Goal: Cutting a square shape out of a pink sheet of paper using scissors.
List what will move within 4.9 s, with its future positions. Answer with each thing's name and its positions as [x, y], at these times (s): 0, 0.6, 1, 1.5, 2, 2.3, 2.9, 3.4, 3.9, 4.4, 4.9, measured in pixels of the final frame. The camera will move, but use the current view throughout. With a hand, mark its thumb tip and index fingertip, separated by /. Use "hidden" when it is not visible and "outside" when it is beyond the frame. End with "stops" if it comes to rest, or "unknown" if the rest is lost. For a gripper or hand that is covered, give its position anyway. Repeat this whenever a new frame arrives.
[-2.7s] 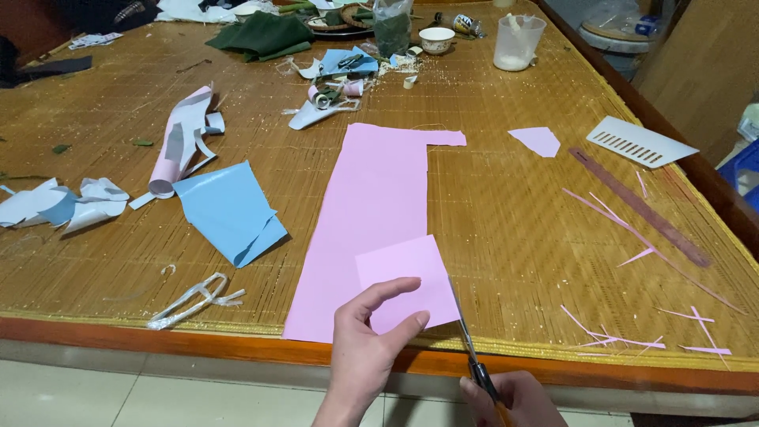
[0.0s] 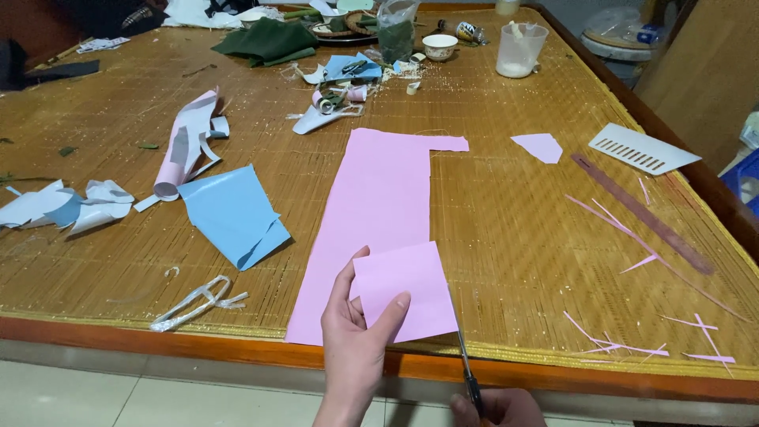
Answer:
small pink paper square: [406, 292] [410, 297] [410, 298] [413, 301] [414, 301] [418, 303] [422, 305] [426, 309] stops
left hand: [406, 297]/[367, 250] [411, 301]/[376, 252] [411, 302]/[377, 254] [413, 305]/[380, 255] [414, 306]/[381, 255] [417, 308]/[383, 256] [422, 310]/[384, 257] [427, 313]/[389, 259] [428, 312]/[391, 260] [426, 312]/[393, 266] [430, 317]/[395, 269]

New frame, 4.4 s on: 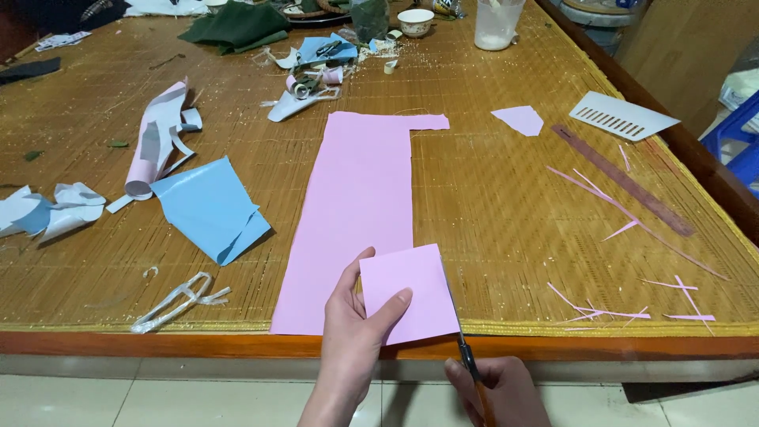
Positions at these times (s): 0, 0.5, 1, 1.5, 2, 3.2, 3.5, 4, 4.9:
small pink paper square: [409, 294] [409, 295] [408, 297] [406, 297] [406, 297] [413, 300] [424, 299] [440, 303] [443, 280]
scissors with orange and black handles: [464, 345] [464, 345] [462, 344] [461, 345] [461, 345] [463, 341] [471, 341] [488, 346] [553, 310]
left hand: [406, 293]/[373, 249] [411, 298]/[375, 252] [408, 297]/[379, 258] [407, 298]/[378, 261] [408, 299]/[377, 261] [415, 300]/[383, 260] [426, 301]/[393, 260] [445, 304]/[409, 261] [430, 276]/[429, 275]
right hand: [443, 362]/[476, 408] [440, 366]/[471, 404] [439, 364]/[470, 405] [437, 364]/[470, 404] [437, 363]/[476, 403] [437, 358]/[480, 406] [445, 353]/[482, 401] [459, 351]/[500, 406] [532, 313]/[499, 339]

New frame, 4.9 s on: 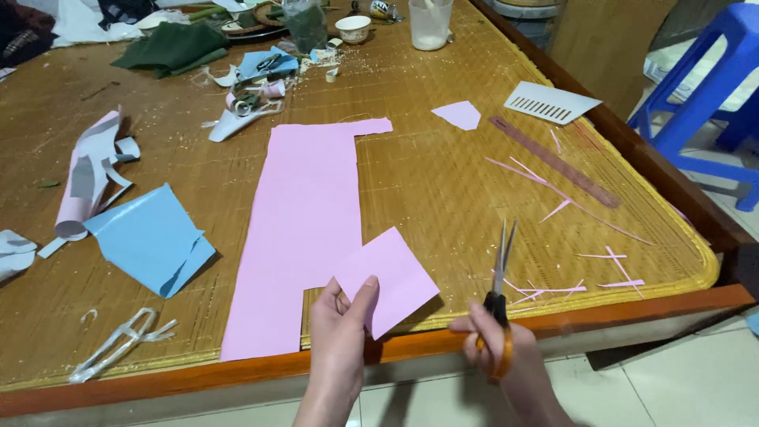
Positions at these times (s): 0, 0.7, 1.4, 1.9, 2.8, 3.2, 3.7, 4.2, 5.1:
small pink paper square: [387, 282] [376, 358] [391, 317] [367, 306] [374, 313] stops
scissors with orange and black handles: [497, 297] [476, 304] [483, 304] [440, 326] [436, 351] stops
left hand: [374, 280]/[374, 280] [360, 340]/[336, 350] [371, 310]/[369, 293] [371, 302]/[364, 287] [378, 306]/[371, 292] [377, 307]/[375, 296] [373, 301]/[376, 299] stops
right hand: [477, 302]/[452, 332] [437, 332]/[431, 334] [428, 332]/[436, 341] [420, 345]/[439, 385] [410, 373]/[443, 405] [412, 376]/[446, 402] [409, 377]/[448, 406] [407, 374]/[446, 407] [409, 373]/[448, 414]

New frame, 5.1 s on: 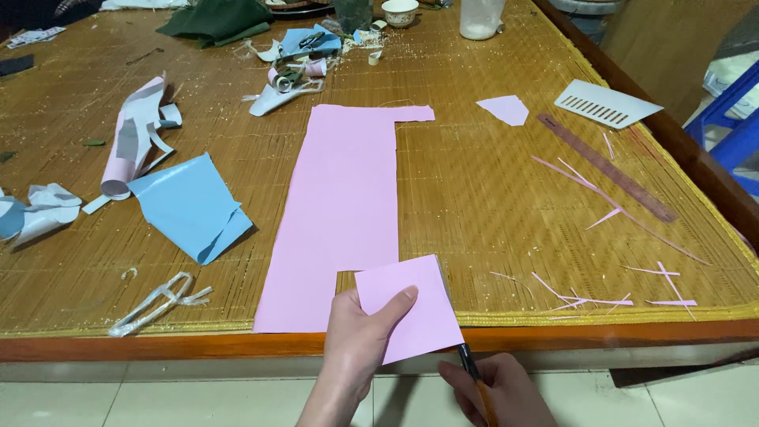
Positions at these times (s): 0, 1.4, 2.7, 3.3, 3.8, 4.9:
small pink paper square: [409, 308] [413, 311] [415, 313] [428, 309] [419, 288] [425, 326]
scissors with orange and black handles: [465, 351] [466, 352] [469, 354] [480, 350] [545, 305] [539, 312]
left hand: [413, 290]/[413, 288] [417, 292]/[418, 292] [422, 296]/[423, 297] [435, 293]/[435, 289] [406, 275]/[416, 283] [410, 310]/[406, 282]
right hand: [437, 366]/[475, 412] [435, 356]/[474, 411] [440, 353]/[476, 412] [451, 353]/[487, 413] [548, 303]/[491, 335] [472, 337]/[471, 338]

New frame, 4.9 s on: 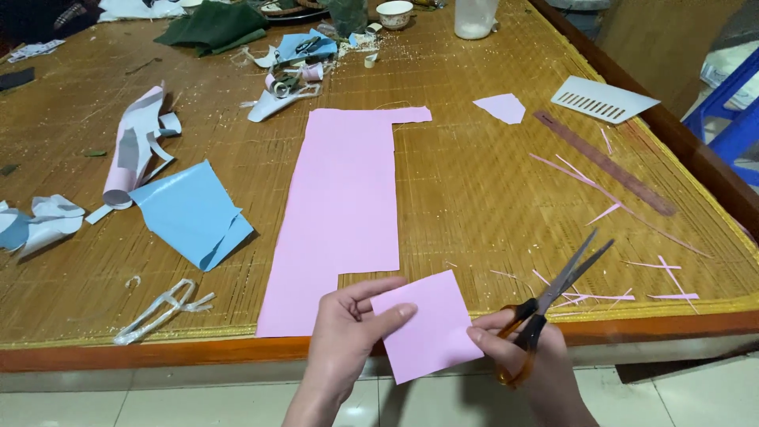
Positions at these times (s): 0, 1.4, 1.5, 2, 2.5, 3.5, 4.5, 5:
small pink paper square: [427, 325] [415, 301] [422, 287] [456, 307] [440, 318] [428, 320] [411, 295] [388, 358]
scissors with orange and black handles: [540, 308] [544, 301] [544, 300] [558, 309] [546, 314] [534, 311] [542, 306] [511, 311]
left hand: [411, 309]/[407, 282] [391, 290]/[389, 271] [395, 296]/[396, 283] [369, 286]/[380, 255] [415, 310]/[401, 267] [369, 270]/[386, 267] [387, 282]/[394, 271] [369, 322]/[349, 339]
right hand: [474, 335]/[473, 335] [483, 315]/[475, 321] [490, 309]/[474, 318] [481, 330]/[497, 338] [475, 335]/[492, 339] [472, 341]/[487, 336] [475, 319]/[465, 324] [458, 346]/[449, 363]

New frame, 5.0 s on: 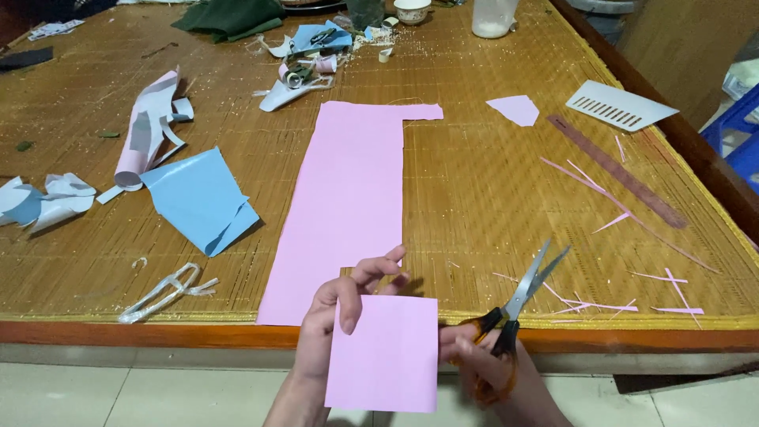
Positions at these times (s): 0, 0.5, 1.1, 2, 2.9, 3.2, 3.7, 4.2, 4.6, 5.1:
small pink paper square: [383, 352] [418, 320] [430, 313] [415, 291] [430, 302] [437, 295] [433, 301] [429, 295] [373, 257] [390, 266]
scissors with orange and black handles: [510, 313] [533, 323] [547, 320] [555, 307] [545, 310] [554, 309] [552, 313] [543, 310] [457, 350] [461, 346]
left hand: [367, 316]/[345, 330] [364, 263]/[400, 255] [404, 291]/[406, 270] [419, 305]/[414, 288] [433, 314]/[430, 298] [429, 306]/[415, 264] [442, 318]/[419, 268] [441, 324]/[439, 287] [397, 285]/[384, 249] [411, 294]/[401, 257]
right hand: [453, 345]/[444, 361] [455, 345]/[462, 352] [470, 335]/[473, 342] [481, 327]/[478, 328] [473, 330]/[474, 332] [478, 327]/[481, 325] [477, 333]/[478, 335] [486, 328]/[487, 350] [443, 374]/[466, 407] [440, 366]/[462, 411]

